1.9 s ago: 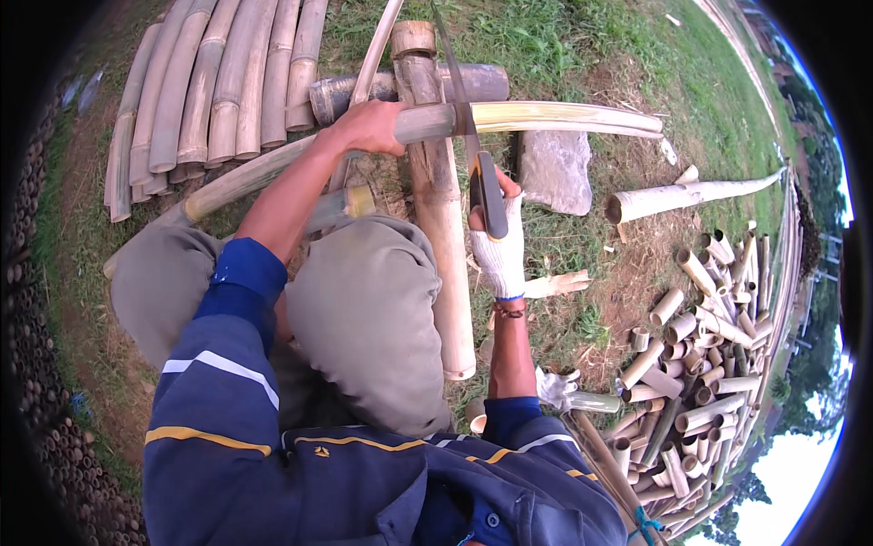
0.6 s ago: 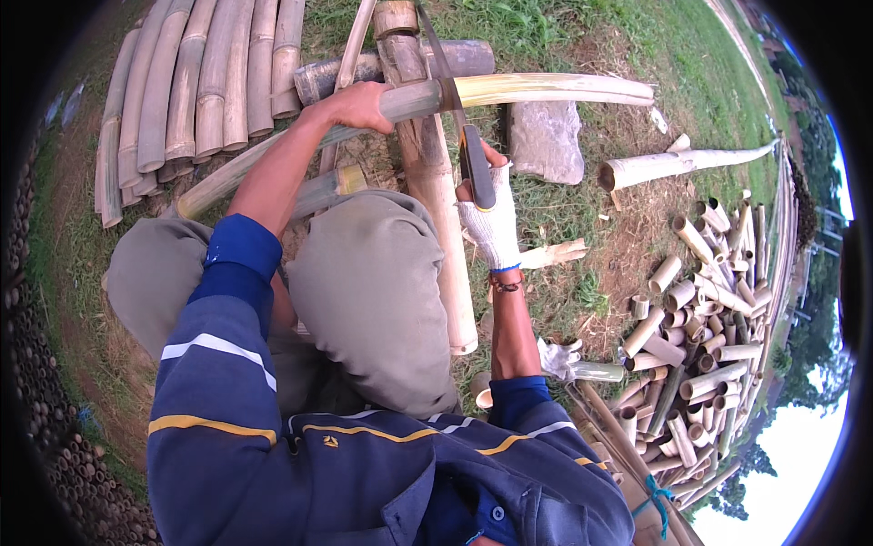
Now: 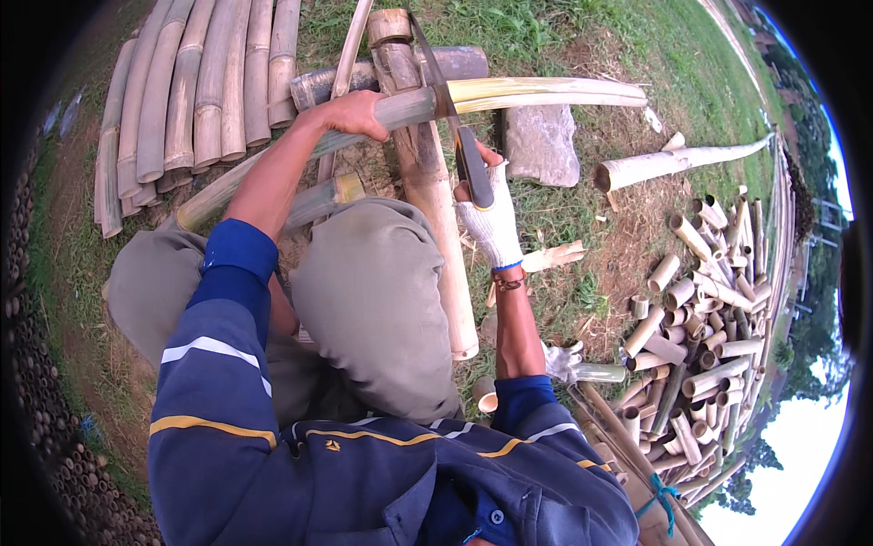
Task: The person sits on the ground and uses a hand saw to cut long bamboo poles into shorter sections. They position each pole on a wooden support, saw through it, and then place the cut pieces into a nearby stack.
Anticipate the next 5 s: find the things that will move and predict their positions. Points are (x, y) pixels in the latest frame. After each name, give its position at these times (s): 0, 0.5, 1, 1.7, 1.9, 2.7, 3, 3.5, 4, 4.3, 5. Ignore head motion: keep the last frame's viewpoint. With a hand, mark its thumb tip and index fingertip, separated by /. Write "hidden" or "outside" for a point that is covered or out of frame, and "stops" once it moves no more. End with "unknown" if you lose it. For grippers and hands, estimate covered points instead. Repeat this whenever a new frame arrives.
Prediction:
hand saw: (453, 116) (454, 107) (468, 133) (467, 105) (472, 149) (537, 177) (560, 153) (553, 146) (565, 266) (567, 319) (543, 268)
long greenish bamboo pole: (256, 167) (255, 169) (314, 150) (308, 148) (305, 154) (305, 154) (310, 149) (316, 146) (305, 150) (304, 151) (259, 170)
split bamboo offcut: (550, 91) (547, 89) (547, 97) (537, 95) (541, 108) (527, 117) (521, 118) (530, 115) stops
left hand: (381, 136)/(388, 114) (383, 141)/(388, 118) (381, 145)/(386, 125) (379, 140)/(383, 128) (379, 144)/(383, 135) (377, 146)/(382, 135) (377, 144)/(384, 132) (377, 143)/(379, 133) (378, 142)/(381, 125) (379, 135)/(378, 100) (382, 115)/(366, 89)
right hand: (466, 194)/(477, 152) (463, 195)/(479, 149) (476, 242)/(489, 198) (461, 204)/(473, 159) (472, 267)/(487, 221) (483, 296)/(496, 250) (466, 236)/(478, 190) (452, 205)/(468, 169) (489, 346)/(510, 317) (487, 384)/(506, 366) (465, 295)/(470, 270)

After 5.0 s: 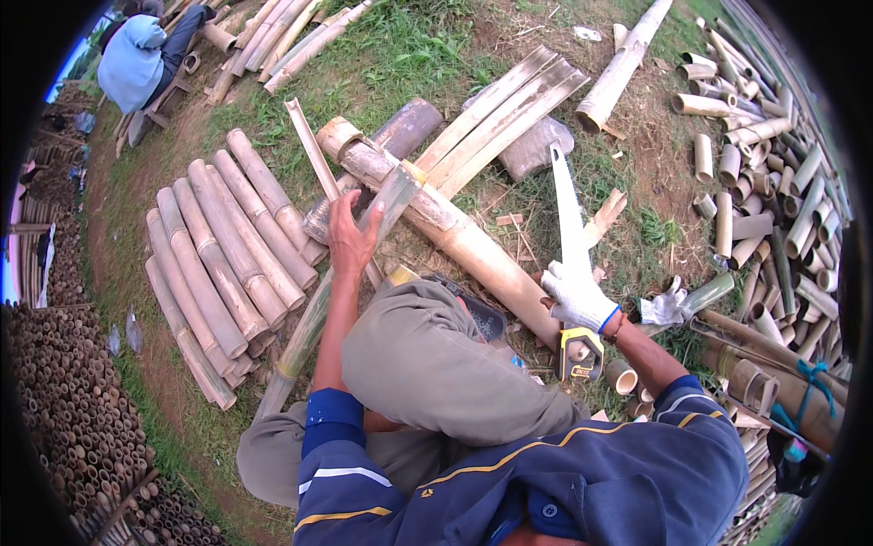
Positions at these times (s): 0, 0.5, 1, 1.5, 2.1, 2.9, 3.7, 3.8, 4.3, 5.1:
hand saw: (572, 248) (579, 294) stops
long greenish bamboo pole: (321, 300) (329, 295) (326, 291) (328, 295) (322, 295) (318, 305) (313, 320) (313, 320) (313, 320) (308, 326)
right hand: (548, 303)/(540, 280) (474, 168)/(457, 154) (471, 160)/(450, 142) (460, 131)/(454, 126) (450, 187)/(430, 180) (571, 268)/(584, 239) (511, 244)/(518, 243) (510, 244)/(517, 244) (504, 243)/(512, 234) (412, 179)/(419, 166)

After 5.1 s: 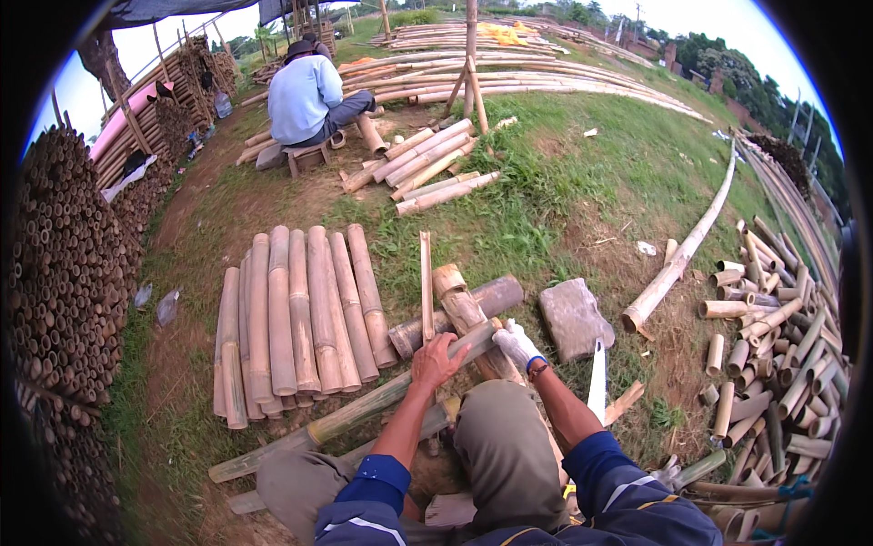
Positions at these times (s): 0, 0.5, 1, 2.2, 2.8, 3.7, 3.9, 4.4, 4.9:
long greenish bamboo pole: (362, 407) (366, 405) (371, 400) (417, 384) (486, 333) (540, 336) (540, 336) (540, 336) (539, 345)
thin bamboo measuring strip: (428, 328) (428, 328) (431, 335) (293, 245) (287, 417) (303, 371) (342, 351) (550, 319) (569, 301)
left hand: (473, 346)/(458, 339) (476, 346)/(462, 339) (439, 318)/(426, 317) (301, 263)/(296, 241) (302, 440)/(282, 411) (312, 388)/(303, 359) (341, 356)/(366, 331) (435, 357)/(456, 325) (438, 368)/(452, 337)
right hand: (495, 334)/(501, 327) (496, 328)/(502, 315) (490, 329)/(498, 318) (416, 381)/(407, 369) (579, 280)/(574, 265) (465, 348)/(458, 319) (430, 352)/(431, 313) (535, 315)/(531, 326) (562, 296)/(560, 302)

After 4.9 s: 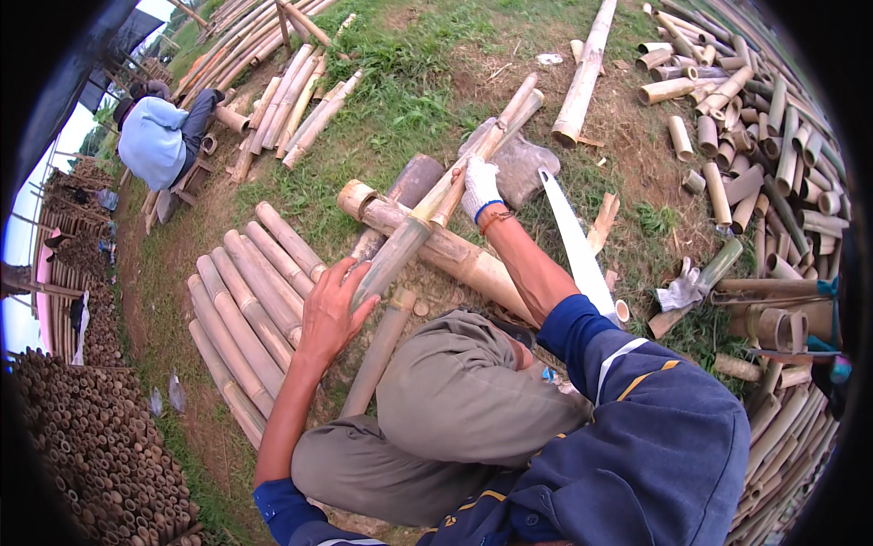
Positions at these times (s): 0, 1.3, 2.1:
long greenish bamboo pole: (409, 236) (405, 247) (390, 264)
thin bamboo measuring strip: (472, 153) (434, 188) (428, 197)
left hand: (369, 301)/(362, 265) (410, 229)/(406, 215) (402, 232)/(400, 220)
right hand: (464, 152)/(467, 159) (482, 269)/(486, 263) (480, 332)/(465, 321)

